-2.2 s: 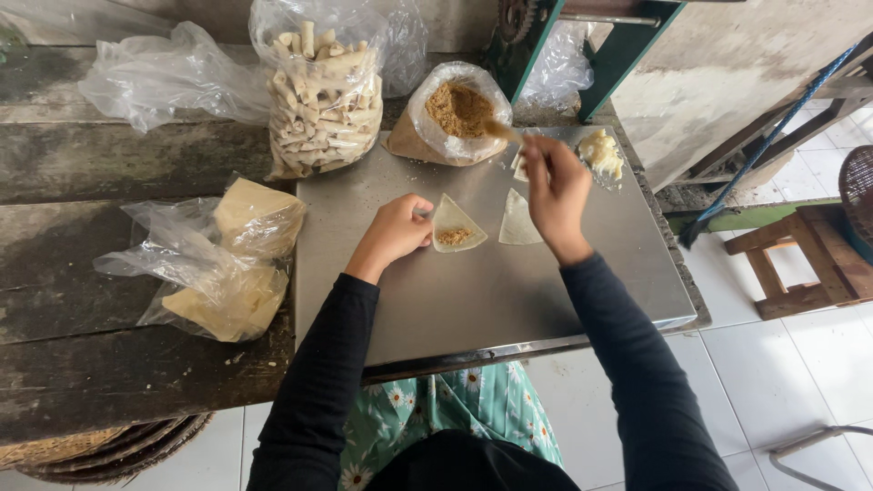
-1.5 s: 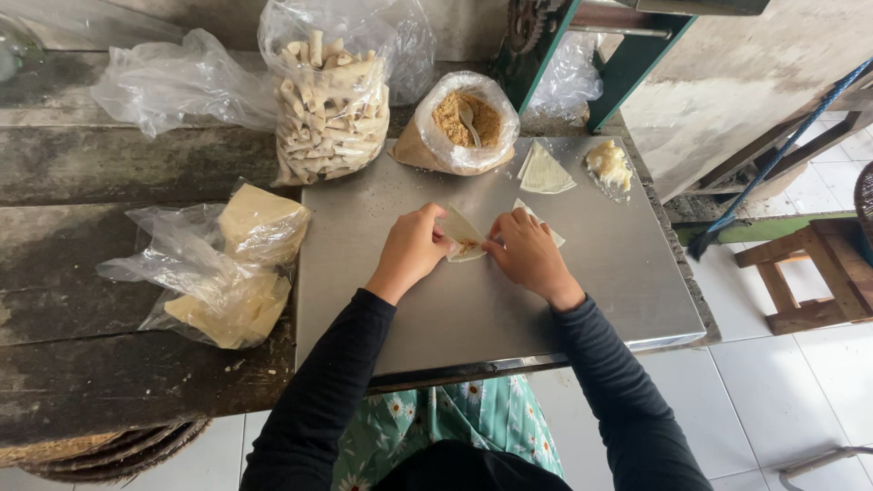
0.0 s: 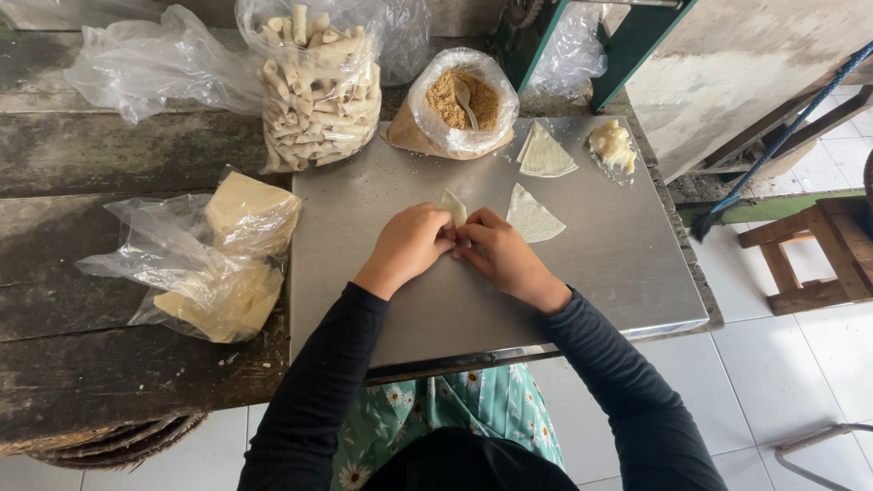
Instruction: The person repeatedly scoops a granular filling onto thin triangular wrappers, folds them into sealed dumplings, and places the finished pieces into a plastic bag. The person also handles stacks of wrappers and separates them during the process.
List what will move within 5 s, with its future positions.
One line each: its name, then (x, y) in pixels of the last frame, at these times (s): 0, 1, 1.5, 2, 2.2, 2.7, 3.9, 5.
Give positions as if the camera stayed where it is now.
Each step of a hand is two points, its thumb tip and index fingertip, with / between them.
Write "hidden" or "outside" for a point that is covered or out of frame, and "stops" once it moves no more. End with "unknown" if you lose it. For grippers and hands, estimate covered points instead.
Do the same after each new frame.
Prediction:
thin triangular wrapper: (453, 215) (451, 212) (449, 212) (452, 211) (452, 211) (454, 210) (459, 192) hidden
thin triangular wrapper: (531, 217) (531, 217) (531, 217) (531, 217) (531, 217) (531, 217) (513, 231) (466, 219)
left hand: (451, 243)/(445, 235) (446, 234)/(441, 234) (452, 233)/(440, 228) (448, 217)/(442, 218) (453, 216)/(444, 218) (448, 212)/(444, 212) (458, 197)/(448, 190) (451, 220)/(429, 210)
right hand: (458, 254)/(457, 241) (460, 233)/(462, 227) (464, 224)/(460, 218) (459, 214)/(463, 209) (465, 213)/(464, 210) (462, 212)/(460, 205) (501, 240)/(504, 220) (482, 123)/(475, 113)

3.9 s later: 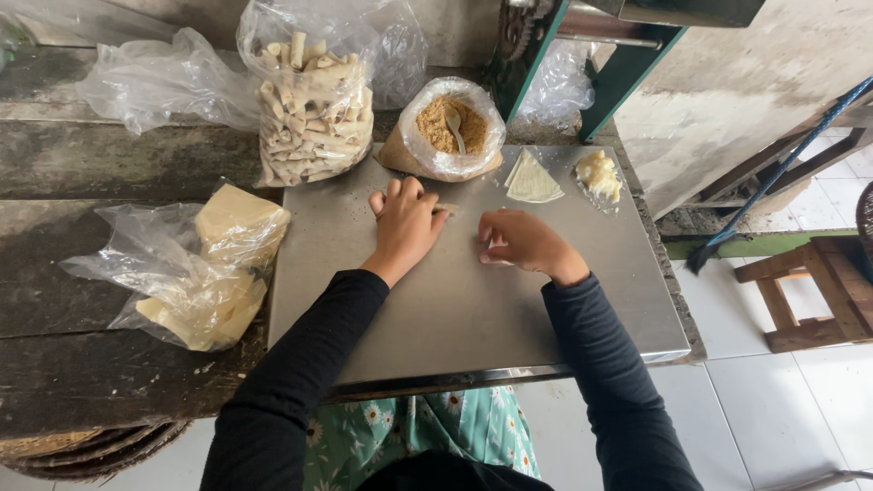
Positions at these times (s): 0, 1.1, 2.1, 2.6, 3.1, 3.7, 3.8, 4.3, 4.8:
small plastic spoon: (456, 127) (450, 122) (450, 123) (452, 125) (454, 128) (454, 110) (453, 106) (455, 128) (453, 115)
thin triangular wrapper: (445, 210) hidden (428, 230) (426, 233) stops
thin triangular wrapper: (496, 250) (451, 237) stops
left hand: (444, 214)/(434, 207) (436, 237)/(415, 226) (432, 237)/(425, 226) (426, 238)/(422, 227) (427, 237)/(422, 226) (427, 239)/(422, 226) (428, 238)/(422, 227) (427, 237)/(422, 226) (420, 239)/(419, 225)
right hand: (484, 258)/(487, 238) (467, 145)/(460, 135) (453, 135)/(463, 132) (454, 144)/(466, 144) (457, 133)/(469, 123) (470, 107)/(480, 102) (461, 96)/(478, 99) (471, 128)/(462, 128) (471, 112)/(471, 110)

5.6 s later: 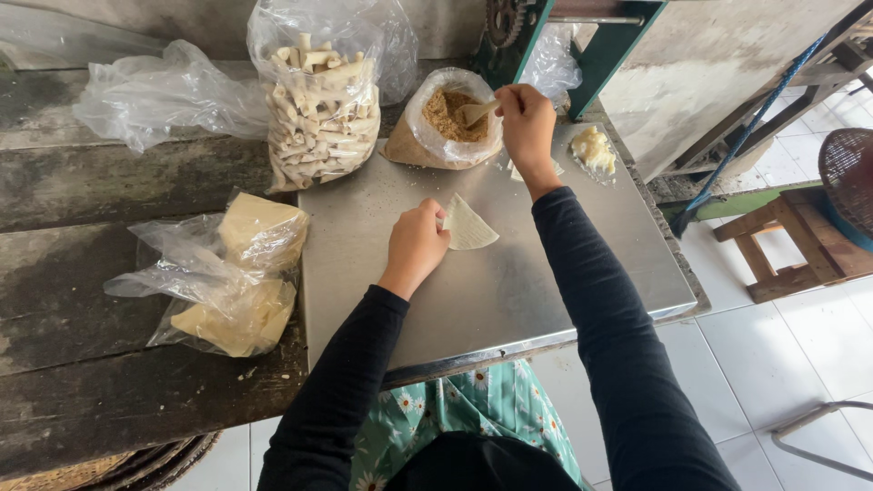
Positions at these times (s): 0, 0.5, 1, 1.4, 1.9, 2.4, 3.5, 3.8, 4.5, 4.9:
small plastic spoon: (477, 112) (492, 145) (476, 225) (482, 238) (496, 140) (468, 116) stops
left hand: (444, 230)/(439, 216) (445, 232)/(442, 220) (444, 231)/(444, 217) (445, 229)/(443, 216) (442, 228)/(444, 219) (459, 233)/(448, 218) (463, 233)/(451, 219) (460, 234)/(451, 219) (463, 252)/(458, 239) (461, 235)/(452, 228)
right hand: (507, 93)/(500, 93) (542, 137)/(529, 138) (511, 222)/(507, 220) (523, 268)/(503, 255) (529, 178)/(524, 172) (495, 207)/(498, 206) (495, 230)/(501, 228) (483, 226)/(479, 222) (472, 243)/(467, 235) (468, 236)/(467, 230)

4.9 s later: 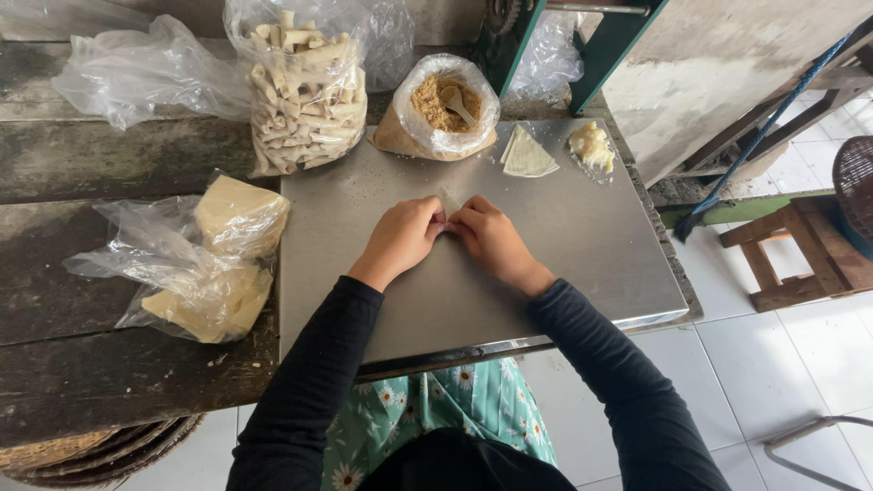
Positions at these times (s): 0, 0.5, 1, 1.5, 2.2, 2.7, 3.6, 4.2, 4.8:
thin triangular wrapper: (447, 209) (447, 221) (446, 222) (447, 208) (445, 207) (450, 213) (448, 196) (389, 85) hidden
left hand: (445, 228)/(436, 221) (446, 225)/(433, 217) (445, 224)/(440, 223) (448, 223)/(438, 219) (444, 209)/(438, 212) (443, 213)/(437, 210) (436, 174)/(426, 171) (384, 96)/(365, 100) (431, 37)/(417, 28)
right hand: (452, 229)/(451, 222) (446, 226)/(459, 214) (455, 222)/(454, 217) (456, 226)/(458, 215) (461, 211)/(455, 206) (455, 219)/(459, 210) (459, 178)/(468, 177) (511, 168)/(514, 161) (538, 136)/(540, 137)

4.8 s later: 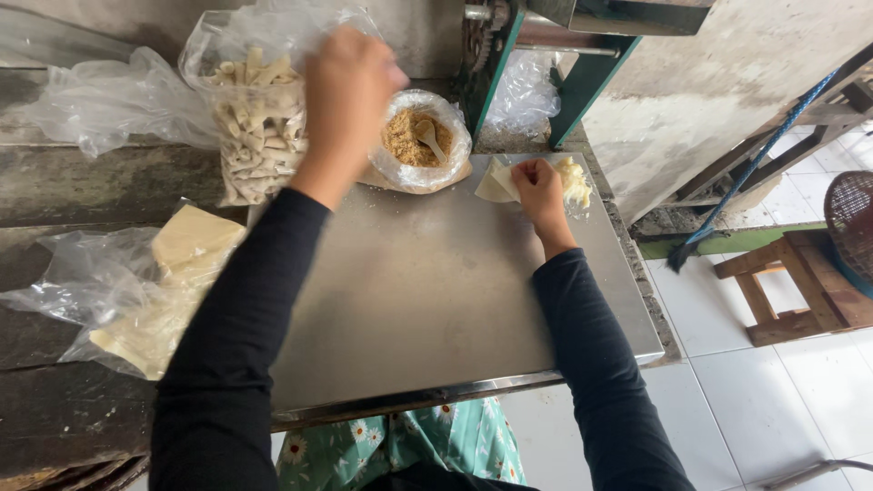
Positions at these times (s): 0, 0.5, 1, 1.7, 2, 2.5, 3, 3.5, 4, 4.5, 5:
small plastic spoon: (430, 138) (430, 138) (430, 138) (430, 138) (430, 138) (423, 126) (436, 135) (445, 142) (451, 138) (449, 211) (423, 260)
thin triangular wrapper: (492, 184) (511, 181) (499, 212) (420, 255) stops
thin triangular wrapper: (507, 176) (530, 177) (520, 186) (481, 242) (473, 238) stops
left hand: (395, 77)/(380, 69) (485, 182)/(482, 168) (485, 197)/(485, 192) (393, 252)/(392, 244) (401, 257)/(392, 246) (399, 255)/(392, 244) (397, 251)/(390, 243) (398, 258)/(390, 244) (396, 259)/(389, 244) (389, 260)/(389, 244) (388, 258)/(389, 245)
right hand: (515, 169)/(517, 170) (549, 157)/(544, 161) (529, 167)/(526, 157) (473, 236)/(472, 228) (447, 172)/(464, 159) (440, 131)/(446, 133) (451, 98)/(452, 102) (478, 123)/(469, 126) (487, 124)/(476, 126) (497, 200)/(484, 201) (451, 266)/(446, 263)

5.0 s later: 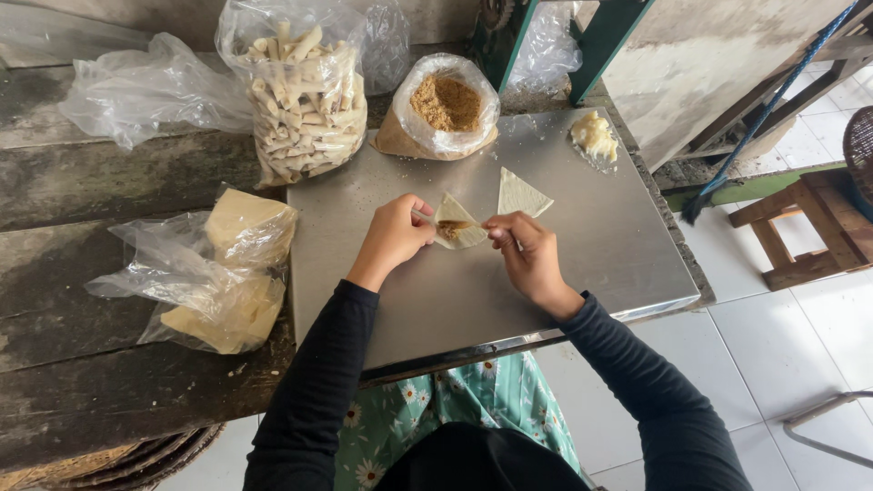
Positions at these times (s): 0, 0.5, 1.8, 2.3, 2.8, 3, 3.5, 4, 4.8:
small plastic spoon: (462, 226) (481, 236) (452, 113) stops
left hand: (429, 227)/(428, 214) (431, 226)/(429, 213) (445, 225)/(436, 209) (439, 224)/(436, 212) (439, 243)/(440, 236) (442, 235)/(438, 231) (444, 231)/(441, 230) (440, 225)/(434, 219) (447, 222)/(439, 218)
right hand: (494, 228)/(489, 225) (512, 255)/(505, 250) (480, 231)/(487, 227) (458, 236)/(454, 222) (454, 247)/(447, 232) (453, 245)/(447, 234) (452, 239)/(450, 231) (456, 232)/(456, 221) (452, 218)/(457, 214)

